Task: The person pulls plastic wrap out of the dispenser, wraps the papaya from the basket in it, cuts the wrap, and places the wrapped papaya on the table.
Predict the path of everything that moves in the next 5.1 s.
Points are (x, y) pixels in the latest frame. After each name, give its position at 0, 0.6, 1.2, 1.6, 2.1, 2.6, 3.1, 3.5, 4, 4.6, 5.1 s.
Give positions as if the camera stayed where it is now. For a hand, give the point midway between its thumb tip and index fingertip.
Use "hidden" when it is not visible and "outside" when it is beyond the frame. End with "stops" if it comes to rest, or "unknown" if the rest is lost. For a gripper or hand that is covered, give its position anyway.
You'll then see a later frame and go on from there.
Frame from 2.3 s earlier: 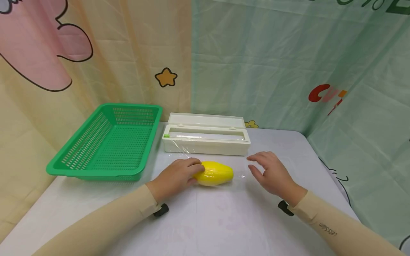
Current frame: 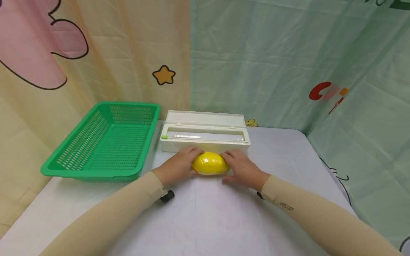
left hand: (200, 164) (198, 161) (197, 160) stops
right hand: (219, 170) (221, 163) (219, 160) stops

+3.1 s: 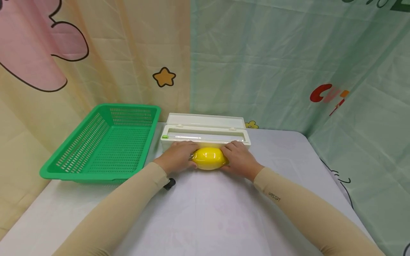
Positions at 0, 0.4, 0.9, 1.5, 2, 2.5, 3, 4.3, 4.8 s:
left hand: (198, 158) (198, 158) (198, 158) (199, 159) (198, 159) (198, 159) (198, 158) (181, 143) (170, 138)

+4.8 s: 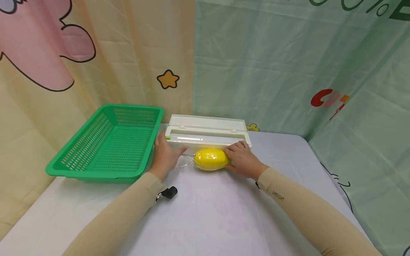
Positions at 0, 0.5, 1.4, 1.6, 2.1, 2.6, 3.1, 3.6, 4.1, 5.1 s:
yellow papaya: (212, 159) (211, 159) (212, 159) (212, 160) (211, 160) (208, 160) (209, 160) (206, 163) (206, 166) (206, 166)
clear plastic wrap sheet: (206, 155) (205, 155) (206, 155) (206, 155) (205, 156) (201, 156) (202, 156) (197, 158) (190, 162) (190, 162)
right hand: (223, 161) (223, 161) (223, 162) (222, 164) (217, 163) (211, 162) (211, 162) (205, 156) (193, 141) (166, 139)

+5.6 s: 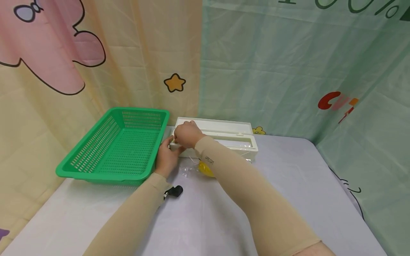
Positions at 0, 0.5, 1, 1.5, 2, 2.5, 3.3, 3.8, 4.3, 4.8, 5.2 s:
green slide cutter: hidden hidden (180, 143) (182, 143) (188, 143) (196, 143) (204, 144) (208, 144) (210, 144) stops
right hand: (174, 143) (176, 142) (179, 143) (182, 143) (189, 143) (197, 144) (203, 145) (208, 146) (211, 146) stops

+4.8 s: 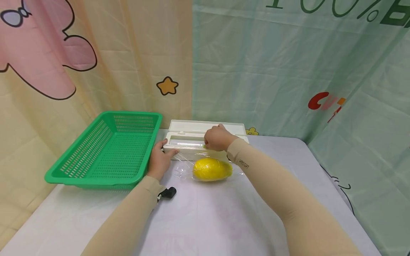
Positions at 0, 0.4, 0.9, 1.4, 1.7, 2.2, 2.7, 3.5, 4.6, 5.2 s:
green slide cutter: (205, 146) (206, 147) (207, 147) (208, 147) (209, 147) (210, 147) (218, 147) (231, 147) (244, 148) (248, 148)
right hand: (205, 148) (206, 148) (206, 149) (208, 149) (208, 149) (210, 149) (218, 149) (232, 151) (245, 151) (248, 150)

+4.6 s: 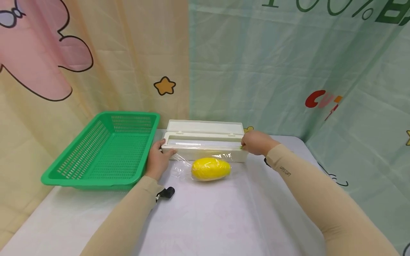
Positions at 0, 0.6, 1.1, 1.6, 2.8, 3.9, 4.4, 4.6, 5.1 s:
yellow papaya: (211, 169) (211, 169) (211, 169) (211, 169) (211, 169) (211, 169) (212, 176) (213, 178) (213, 181)
clear plastic wrap sheet: (207, 163) (207, 163) (207, 162) (207, 161) (208, 163) (209, 171) (210, 175) (211, 178) (210, 181)
left hand: (167, 145) (167, 145) (167, 143) (173, 147) (172, 152) (175, 167) (176, 176) (177, 179) (178, 180)
right hand: (243, 150) (246, 149) (238, 148) (238, 151) (241, 154) (243, 168) (243, 174) (242, 175) (227, 177)

